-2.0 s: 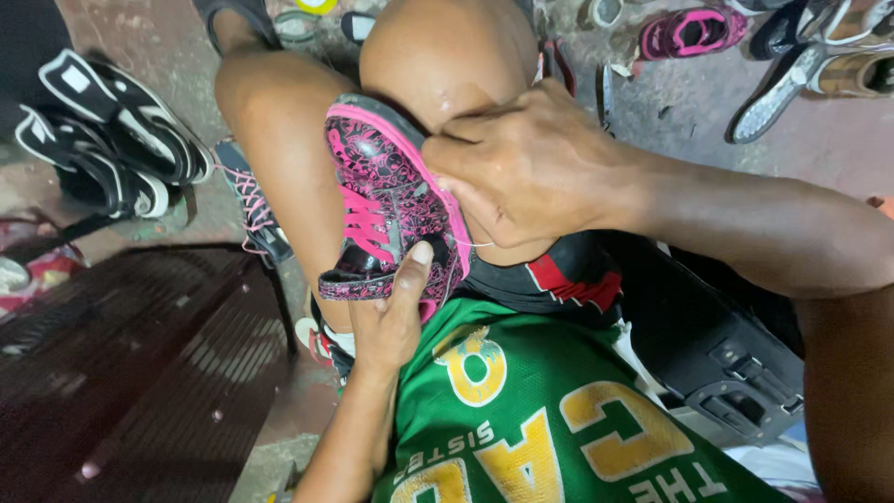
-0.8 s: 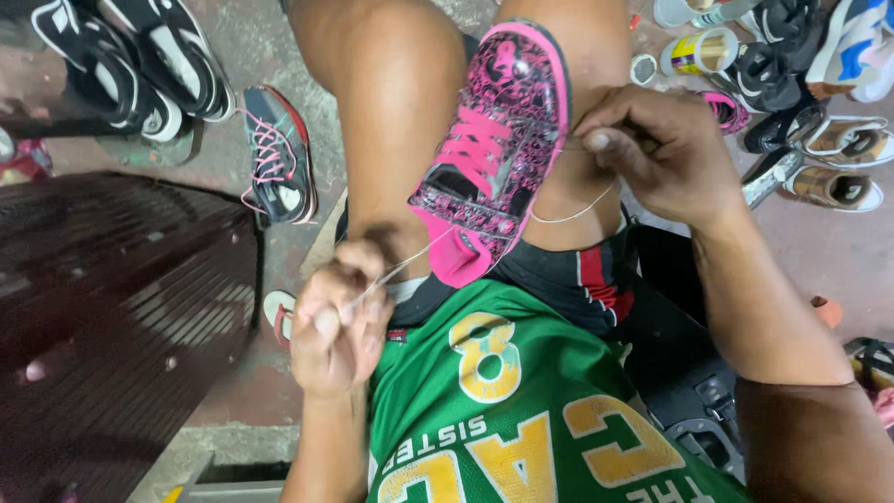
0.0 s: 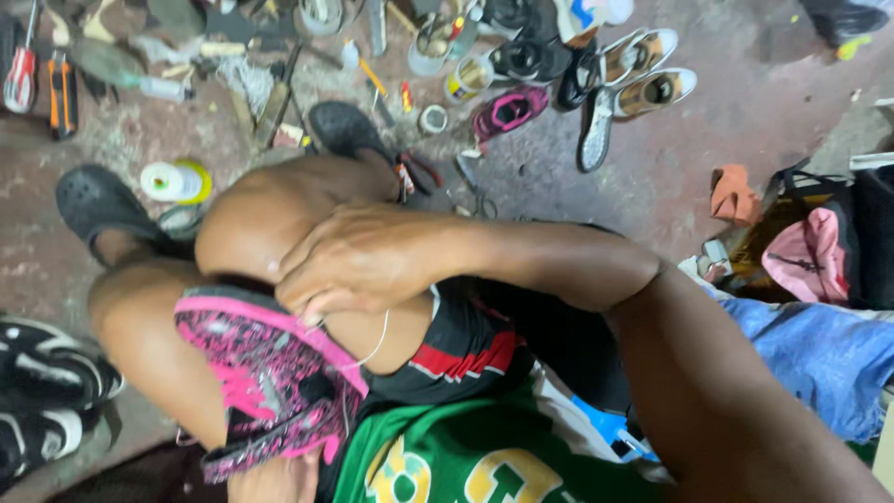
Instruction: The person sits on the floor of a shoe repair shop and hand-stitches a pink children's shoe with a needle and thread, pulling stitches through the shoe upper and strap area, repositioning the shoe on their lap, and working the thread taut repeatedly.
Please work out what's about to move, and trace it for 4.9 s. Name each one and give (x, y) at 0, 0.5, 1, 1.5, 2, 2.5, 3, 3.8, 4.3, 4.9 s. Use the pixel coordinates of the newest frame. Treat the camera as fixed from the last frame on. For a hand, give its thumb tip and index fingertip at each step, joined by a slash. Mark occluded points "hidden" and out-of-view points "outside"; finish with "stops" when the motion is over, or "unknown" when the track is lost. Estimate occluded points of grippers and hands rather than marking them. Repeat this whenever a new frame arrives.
pink and black patterned child's shoe: (272, 380) (268, 386) (273, 381) (264, 394) (252, 400) (266, 388) (279, 364) (230, 333) (209, 354) (227, 385)
wooden-handled stitching awl: hidden hidden hidden hidden hidden hidden (371, 287) (420, 290) hidden hidden
white stitching thread: (377, 347) (363, 359) (363, 359) (388, 341) (387, 337) (388, 334) (353, 308) (363, 334) (336, 292) (313, 272)
left hand: (282, 404)/(284, 403) (290, 386)/(289, 377) (287, 386)/(283, 368) (273, 408)/(269, 381) (247, 426)/(255, 407) (261, 412)/(269, 399) (253, 477)/(235, 478) (300, 367)/(268, 311) (371, 369)/(232, 309) (273, 449)/(161, 443)
right hand: (311, 336)/(303, 309) (308, 341)/(302, 313) (315, 343)/(305, 318) (322, 339)/(320, 307) (316, 325)/(305, 307) (332, 311)/(323, 283) (366, 294)/(404, 256) (390, 327)/(390, 316) (417, 159)/(393, 148) (398, 290)/(364, 263)

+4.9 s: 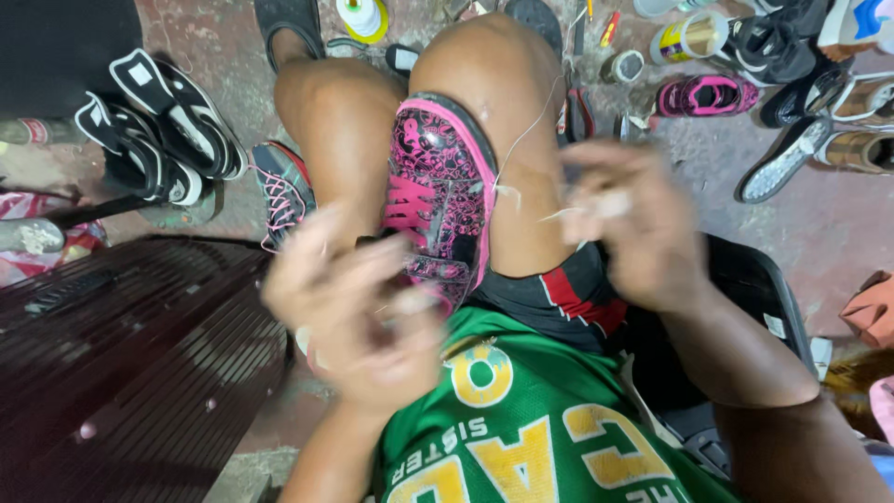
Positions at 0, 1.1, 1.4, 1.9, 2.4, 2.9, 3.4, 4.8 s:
pink and black patterned child's shoe: (437, 198) (417, 215) (424, 202) (419, 212) (428, 207) (421, 206) (419, 203) (421, 192)
wooden-handled stitching awl: hidden (522, 193) (526, 185) (518, 194) (552, 200) hidden hidden hidden
white stitching thread: (520, 142) (320, 255) (313, 246) (367, 282) (381, 286) (451, 180) (466, 80) (334, 285)
left hand: (435, 278)/(378, 215) (405, 283)/(359, 281) (385, 254)/(357, 264) (365, 294)/(357, 328) (334, 292)/(354, 295) (400, 275)/(386, 300) (389, 293)/(372, 302) (455, 250)/(452, 226)
right hand: (598, 200)/(582, 157) (455, 229)/(486, 137) (457, 218)/(490, 125) (457, 225)/(489, 135) (504, 245)/(504, 133) (479, 180)/(490, 192) (479, 146)/(485, 162) (521, 177)/(495, 158)

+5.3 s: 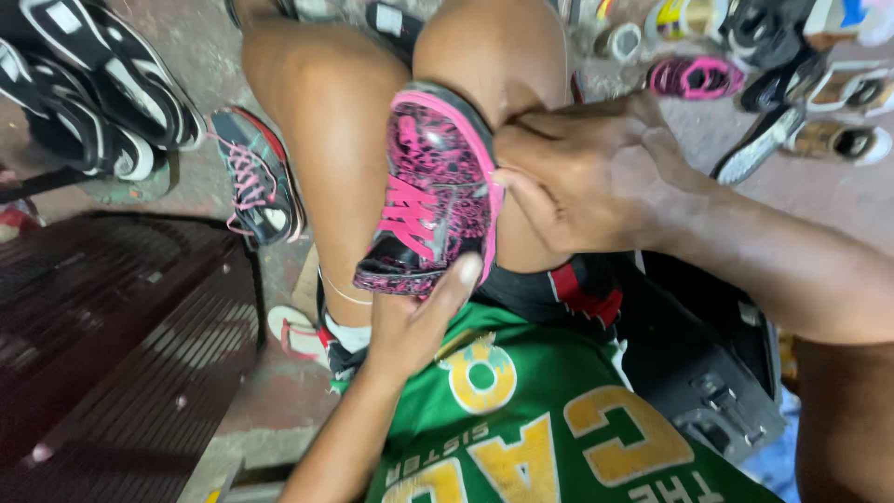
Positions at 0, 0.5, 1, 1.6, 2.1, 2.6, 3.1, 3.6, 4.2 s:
pink and black patterned child's shoe: (436, 196) (469, 187) (468, 189) (415, 213) (410, 214) (405, 215) (417, 229) (444, 237) (510, 252)
wooden-handled stitching awl: hidden (590, 166) (622, 173) (573, 187) hidden hidden hidden (630, 187) hidden
white stitching thread: (339, 292) (339, 292) (366, 341) (545, 229) (673, 92) (667, 90) (617, 122) (567, 198) (615, 202)
left hand: (468, 264)/(465, 242) (259, 327)/(205, 314) (342, 350)/(350, 337) (397, 279)/(401, 282) unknown
right hand: (517, 175)/(526, 161) (555, 165)/(563, 159) (566, 169)/(562, 170) (554, 214)/(543, 202) (526, 231)/(535, 204) (529, 238)/(538, 214) (525, 238)/(536, 208) (576, 196)/(634, 182) (565, 232)/(588, 206)

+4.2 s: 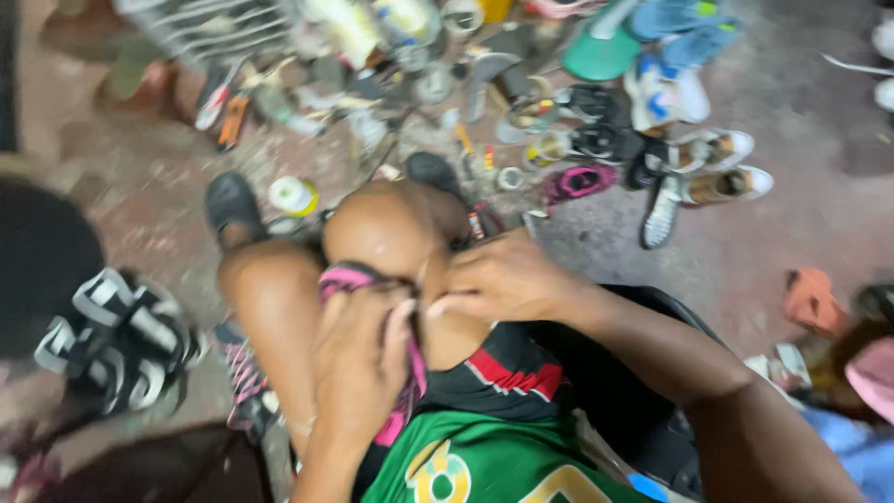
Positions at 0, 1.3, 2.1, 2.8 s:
pink and black patterned child's shoe: (374, 328) (369, 336) (375, 345) (364, 353)
wooden-handled stitching awl: hidden hidden (453, 298) (430, 297)
white stitching thread: (423, 272) (477, 251) (347, 425) (333, 423)
left hand: (404, 311)/(400, 298) (446, 349)/(357, 261) (372, 423)/(331, 420) (346, 437)/(282, 416)
right hand: (439, 310)/(452, 288) (583, 148)/(599, 108) (422, 344)/(417, 264) (388, 340)/(390, 271)

